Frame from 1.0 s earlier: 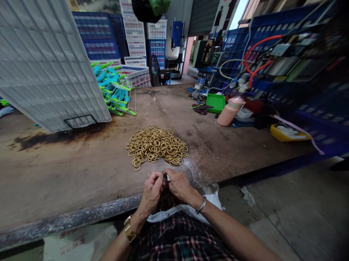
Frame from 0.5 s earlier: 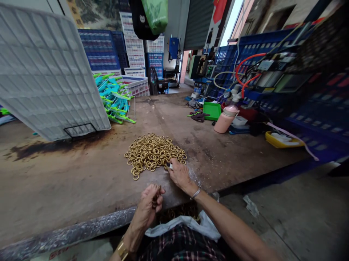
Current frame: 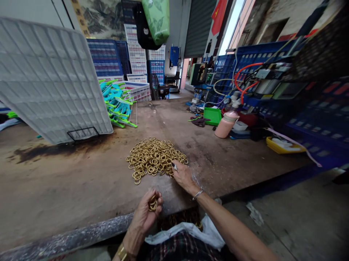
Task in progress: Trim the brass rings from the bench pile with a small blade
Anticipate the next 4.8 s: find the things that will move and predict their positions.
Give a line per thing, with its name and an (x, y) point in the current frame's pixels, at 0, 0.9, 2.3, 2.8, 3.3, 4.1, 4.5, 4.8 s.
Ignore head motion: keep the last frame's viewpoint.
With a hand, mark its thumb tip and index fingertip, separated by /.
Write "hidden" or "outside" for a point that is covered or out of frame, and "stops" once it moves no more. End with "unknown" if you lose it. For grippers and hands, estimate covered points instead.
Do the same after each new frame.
small trimming blade: (174, 166) (172, 180) (164, 191) (169, 181) (158, 175) (171, 185) (178, 188) (184, 191)
brass ring: hidden (164, 188) (161, 191) (175, 223) hidden hidden hidden hidden
brass ring: hidden hidden hidden hidden hidden (165, 188) (170, 194) (175, 201)
left hand: (156, 190)/(156, 193) (164, 193)/(166, 189) (160, 190)/(160, 197) (174, 218)/(170, 228) (170, 218)/(170, 217) (170, 228)/(166, 225) (175, 215)/(172, 211) (177, 204)/(177, 202)
right hand: (174, 167)/(171, 167) (166, 184)/(168, 188) (168, 193)/(163, 192) (173, 185)/(169, 182) (163, 179)/(161, 173) (167, 188)/(165, 185) unknown

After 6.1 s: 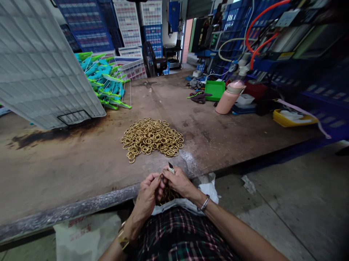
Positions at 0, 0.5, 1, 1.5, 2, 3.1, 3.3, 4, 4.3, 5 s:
small trimming blade: (171, 167) (171, 168) (166, 178) (169, 155) (161, 151) (158, 162) (160, 161) (160, 163) (158, 172) (156, 162)
brass ring: (161, 176) (161, 176) (162, 176) (160, 183) (152, 189) hidden hidden hidden hidden hidden
brass ring: hidden hidden hidden hidden hidden (153, 171) (153, 171) (152, 174) (153, 170) (153, 179)
left hand: (161, 175)/(162, 179) (162, 176)/(162, 182) (163, 176)/(162, 181) (159, 176)/(160, 180) (151, 176)/(150, 183) (152, 170)/(155, 168) (150, 170)/(152, 172) (151, 173)/(152, 176) (152, 171)/(152, 176) (151, 180)/(152, 184)
right hand: (162, 170)/(163, 178) (163, 169)/(162, 177) (168, 180)/(163, 179) (171, 158)/(167, 153) (164, 153)/(163, 149) (154, 172)/(158, 172) (154, 169)/(155, 171) (155, 166)/(155, 171) (160, 174)/(156, 176) (161, 164)/(157, 161)

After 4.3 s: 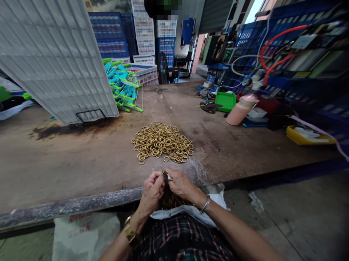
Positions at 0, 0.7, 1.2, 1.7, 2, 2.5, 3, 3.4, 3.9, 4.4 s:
small trimming blade: (168, 176) (166, 166) (163, 161) (167, 170) (171, 169) (176, 168) stops
brass ring: (164, 173) (165, 181) (154, 187) (153, 190) hidden hidden hidden hidden hidden hidden
brass ring: (166, 159) (166, 159) hidden hidden hidden (168, 176) stops
left hand: (164, 174)/(163, 179) (164, 182)/(163, 187) (156, 179)/(155, 181) (156, 176)/(155, 180) (161, 172)/(161, 171) (168, 174)/(168, 181) (172, 175)/(172, 180) (170, 176)/(170, 183) (169, 179)/(168, 183) (167, 178)/(167, 181)
right hand: (170, 178)/(166, 179) (170, 168)/(166, 165) (166, 163)/(166, 159) (168, 172)/(168, 169) (168, 169)/(168, 171) (168, 169)/(170, 176) (169, 172)/(172, 176) (170, 173)/(171, 177) (169, 175)/(171, 179) (169, 171)/(171, 178)

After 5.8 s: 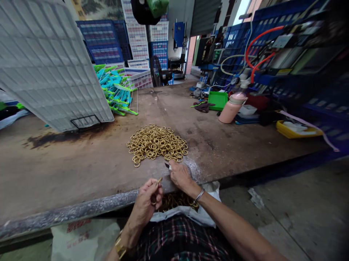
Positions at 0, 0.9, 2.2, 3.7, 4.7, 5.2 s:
small trimming blade: (168, 166) (169, 163) (167, 173) (162, 157) (165, 157) (161, 169)
brass ring: hidden (163, 165) (159, 176) (144, 192) (147, 187) hidden
brass ring: hidden hidden hidden hidden (166, 162) (153, 173)
left hand: (158, 182)/(159, 187) (154, 173)/(154, 176) (156, 176)/(156, 180) (147, 179)/(147, 180) (151, 176)/(151, 173) (152, 171)/(153, 174)
right hand: (173, 169)/(169, 166) (164, 164)/(164, 168) (163, 174)/(162, 177) (166, 158)/(166, 155) (168, 160)/(168, 159) (156, 171)/(156, 172)

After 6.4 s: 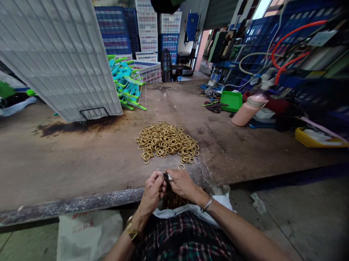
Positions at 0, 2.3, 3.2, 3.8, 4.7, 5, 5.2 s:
small trimming blade: (168, 177) (177, 171) (186, 179) (186, 187) (185, 182) stops
brass ring: (181, 167) hidden (179, 182) (177, 193) (176, 190) stops
right hand: (171, 180)/(167, 179) (183, 174)/(179, 165) (181, 179)/(180, 182) (178, 189)/(182, 196) (178, 185)/(178, 191) stops

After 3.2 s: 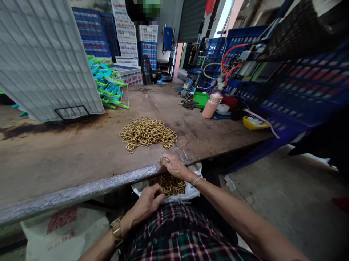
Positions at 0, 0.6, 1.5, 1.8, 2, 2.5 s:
small trimming blade: (166, 159) (166, 165) (166, 161) (166, 160) (165, 160) (162, 169)
brass ring: (161, 162) (159, 170) (158, 166) stops
left hand: (163, 194)/(162, 198) (160, 171)/(159, 176) (158, 167)/(158, 172) stops
right hand: (162, 160)/(162, 163) (160, 167)/(164, 172) (160, 163)/(160, 169) (159, 162)/(159, 169) (158, 162)/(158, 169) (163, 171)/(158, 172)

